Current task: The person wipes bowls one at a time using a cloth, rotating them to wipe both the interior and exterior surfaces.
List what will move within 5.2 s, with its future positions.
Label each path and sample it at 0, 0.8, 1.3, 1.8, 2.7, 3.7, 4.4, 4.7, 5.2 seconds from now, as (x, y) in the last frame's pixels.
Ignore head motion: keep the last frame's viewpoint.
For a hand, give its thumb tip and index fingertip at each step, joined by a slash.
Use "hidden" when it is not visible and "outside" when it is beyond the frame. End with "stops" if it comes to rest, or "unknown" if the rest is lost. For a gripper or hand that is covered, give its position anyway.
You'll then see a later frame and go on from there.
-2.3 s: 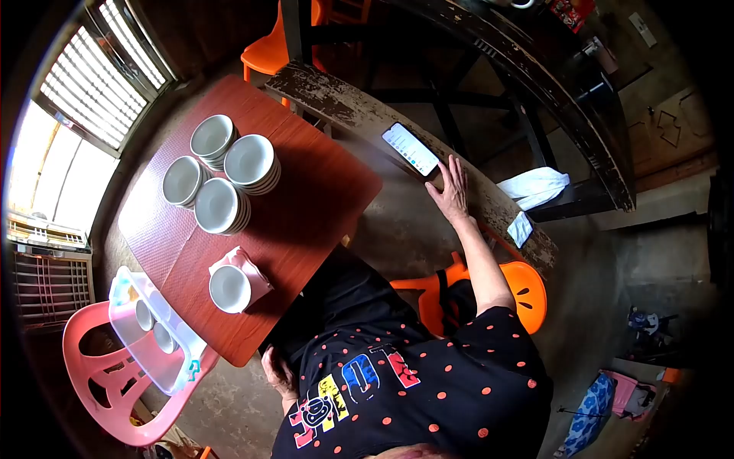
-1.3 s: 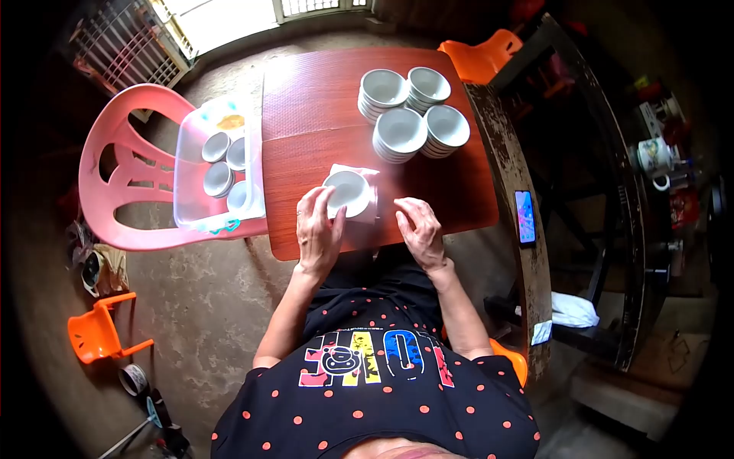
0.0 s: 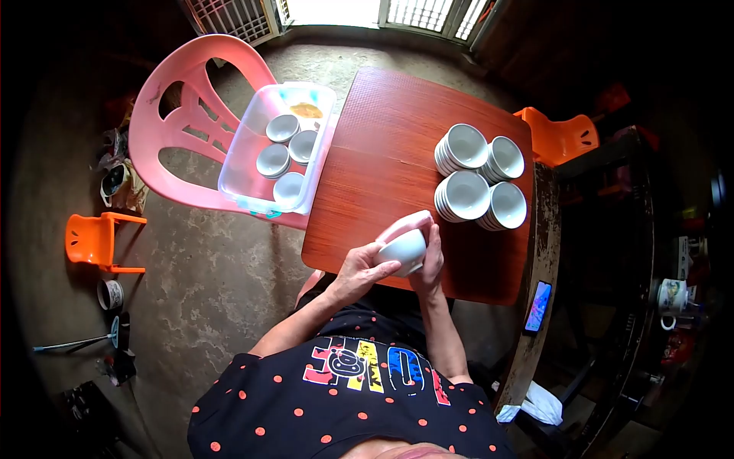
white ceramic bowl: (403, 251) (394, 267) (408, 268) (408, 257) (400, 276) (399, 270) (410, 271) (428, 264) (420, 260)
pink cloth: (411, 225) (425, 259) (439, 260) (413, 258) (409, 278) (436, 268) (439, 265) (443, 263) (433, 259)
left hand: (397, 264)/(402, 251) (395, 277)/(401, 270) (407, 282)/(412, 272) (403, 276)/(405, 274) (409, 292)/(412, 290) (393, 271)/(414, 262) (418, 300)/(426, 289) (425, 304)/(433, 293) (420, 292)/(428, 280)
right hand: (425, 239)/(417, 220) (420, 250)/(410, 257) (435, 253)/(425, 250) (415, 254)/(418, 235) (414, 256)/(413, 266) (453, 260)/(424, 247) (444, 268)/(431, 241) (447, 260)/(429, 242) (448, 252)/(422, 236)

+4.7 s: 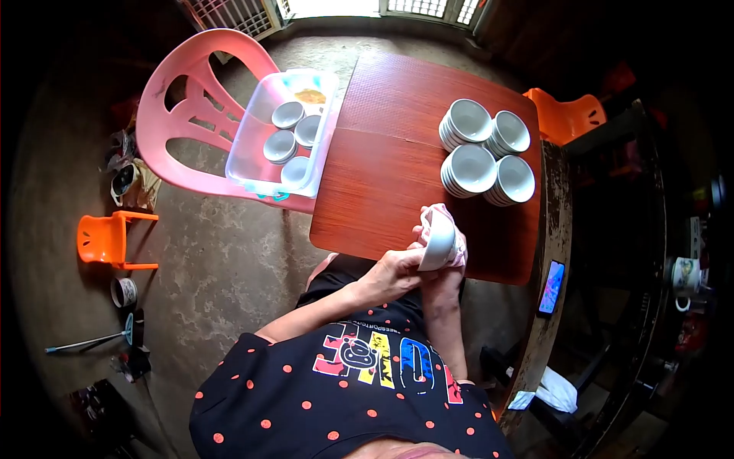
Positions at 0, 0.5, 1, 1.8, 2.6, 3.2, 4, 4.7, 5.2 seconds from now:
white ceramic bowl: (437, 241) (427, 237) (420, 251) (401, 229) (429, 241) (407, 220) (422, 258) (424, 238) (394, 224)
pink cloth: (450, 235) (440, 232) (441, 238) (412, 237) (450, 229) (428, 230) (431, 231) (446, 242) (399, 240)
left hand: (432, 276)/(441, 265) (427, 265)/(435, 253) (422, 260)/(433, 250) (404, 250)/(420, 235) (418, 259)/(431, 254) (397, 236)/(412, 218) (411, 283)/(421, 275) (414, 260)/(420, 243) (368, 222)/(383, 205)
right hand: (454, 232)/(435, 214) (454, 224)/(428, 209) (458, 224)/(428, 210) (415, 240)/(411, 215) (458, 230)/(432, 211) (429, 241)/(442, 210) (444, 227)/(420, 225) (459, 229)/(440, 216) (402, 257)/(403, 234)

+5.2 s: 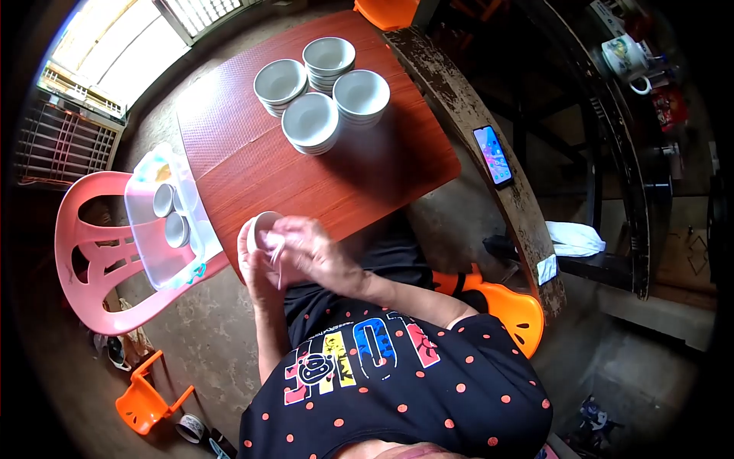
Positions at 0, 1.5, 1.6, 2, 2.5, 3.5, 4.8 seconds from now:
white ceramic bowl: (266, 234) (273, 242) (269, 240) (267, 233) (275, 231) (264, 251) (257, 229)
pink cloth: (275, 247) (283, 268) (285, 247) (275, 263) (277, 262) (264, 277) (270, 251)
left hand: (246, 250)/(255, 221) (252, 228)/(269, 217) (254, 234)/(260, 215) (243, 229)/(257, 209) (250, 236)/(259, 213) (242, 235)/(262, 216) (247, 233)/(245, 202)
right hand: (287, 260)/(277, 238) (284, 279)/(269, 256) (296, 253)/(273, 248) (281, 278)/(269, 264) (282, 274)/(272, 254) (274, 288)/(265, 269) (280, 259)/(267, 248)

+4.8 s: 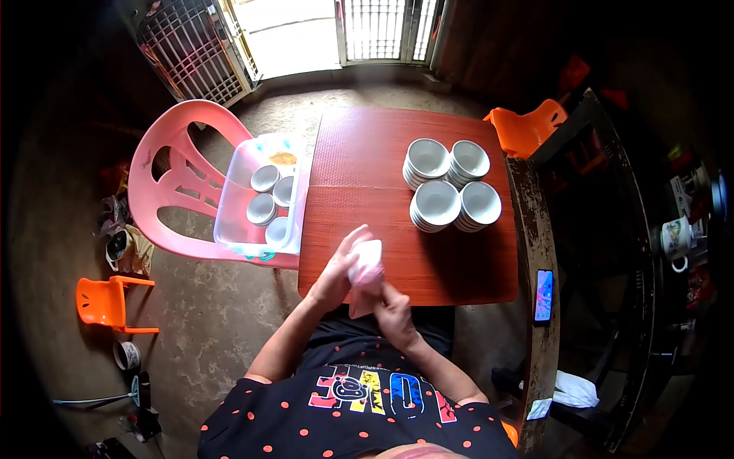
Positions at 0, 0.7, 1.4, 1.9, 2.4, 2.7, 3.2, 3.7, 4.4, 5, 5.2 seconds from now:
white ceramic bowl: (366, 259) (350, 274) (357, 264) (359, 266) (363, 264) (355, 270) (354, 270) (366, 264) (355, 273) (362, 269) (361, 265)
pink cloth: (365, 281) (350, 298) (352, 290) (349, 291) (361, 286) (364, 287) (359, 294) (367, 272) (367, 281) (380, 272) (354, 293)
left hand: (361, 257)/(367, 233) (346, 249)/(363, 249) (349, 252)/(364, 245) (342, 246)/(364, 245) (350, 252)/(359, 233) (344, 245)/(365, 247) (344, 252)/(361, 246) (363, 264)/(365, 240) (351, 247)/(370, 250) (355, 264)/(359, 246) (346, 248)/(361, 241)
right hand: (369, 292)/(363, 278) (346, 306)/(344, 284) (356, 296)/(349, 280) (353, 302)/(352, 283) (356, 295)/(357, 283) (355, 303)/(357, 289) (368, 289)/(351, 288) (361, 283)/(364, 263) (354, 301)/(352, 279) (377, 279)/(358, 294) (359, 300)/(359, 284)

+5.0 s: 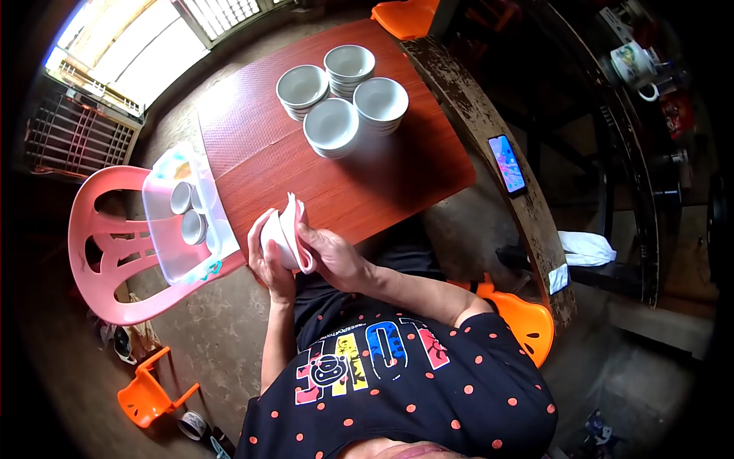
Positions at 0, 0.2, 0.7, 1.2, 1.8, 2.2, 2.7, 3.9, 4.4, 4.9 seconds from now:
white ceramic bowl: (279, 239) (276, 235) (278, 226) (285, 238) (281, 232) (286, 240) (275, 241) (274, 236) (278, 234) (311, 245)
pink cloth: (297, 232) (282, 268) (283, 250) (297, 246) (294, 230) (292, 264) (287, 270) (287, 238) (296, 236) (320, 227)
left hand: (266, 240)/(267, 216) (252, 228)/(268, 209) (261, 224)/(276, 205) (258, 226)/(278, 218) (290, 238)/(270, 210) (263, 223)/(283, 217) (258, 226)/(267, 213) (297, 259)/(257, 205) (273, 243)/(266, 211) (291, 257)/(291, 237)
right hand: (297, 241)/(289, 265) (292, 271)/(280, 257) (295, 259)/(283, 246) (290, 275)/(275, 249) (295, 222)/(284, 234) (298, 274)/(288, 264) (286, 261)/(277, 262) (288, 238)/(279, 235) (296, 233)/(284, 228) (311, 211)/(295, 214)

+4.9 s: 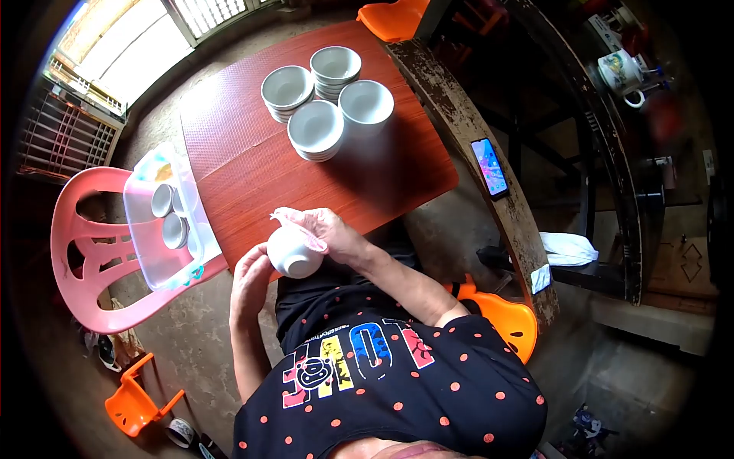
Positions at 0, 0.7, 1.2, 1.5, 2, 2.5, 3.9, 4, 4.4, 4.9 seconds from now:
white ceramic bowl: (295, 250) (282, 263) (260, 205) (260, 190) stops
pink cloth: (304, 232) (271, 250) (319, 257) (363, 273) (370, 266) (371, 264) (293, 310) (293, 304) (295, 330) (300, 329)
white ceramic bowl: (179, 203) (179, 203) (179, 203) (179, 203) (179, 203) (187, 196) (295, 300) (295, 293) (299, 310) (302, 318)
left hand: (275, 262)/(275, 242) (296, 277)/(297, 261) (277, 233)/(280, 216) (273, 214)/(277, 199) (172, 223)/(171, 216) (193, 211)/(194, 206) (312, 307)/(303, 292) (306, 312)/(299, 300) (309, 328)/(302, 314) (318, 345)/(315, 335)
right hand: (295, 216)/(279, 218) (276, 253)/(268, 247) (327, 235)/(307, 240) (368, 251)/(346, 260) (378, 246)/(359, 249) (377, 244)/(358, 246) (296, 311)/(280, 289) (305, 315)/(285, 284) (291, 329)/(288, 317) (296, 321)/(299, 312)

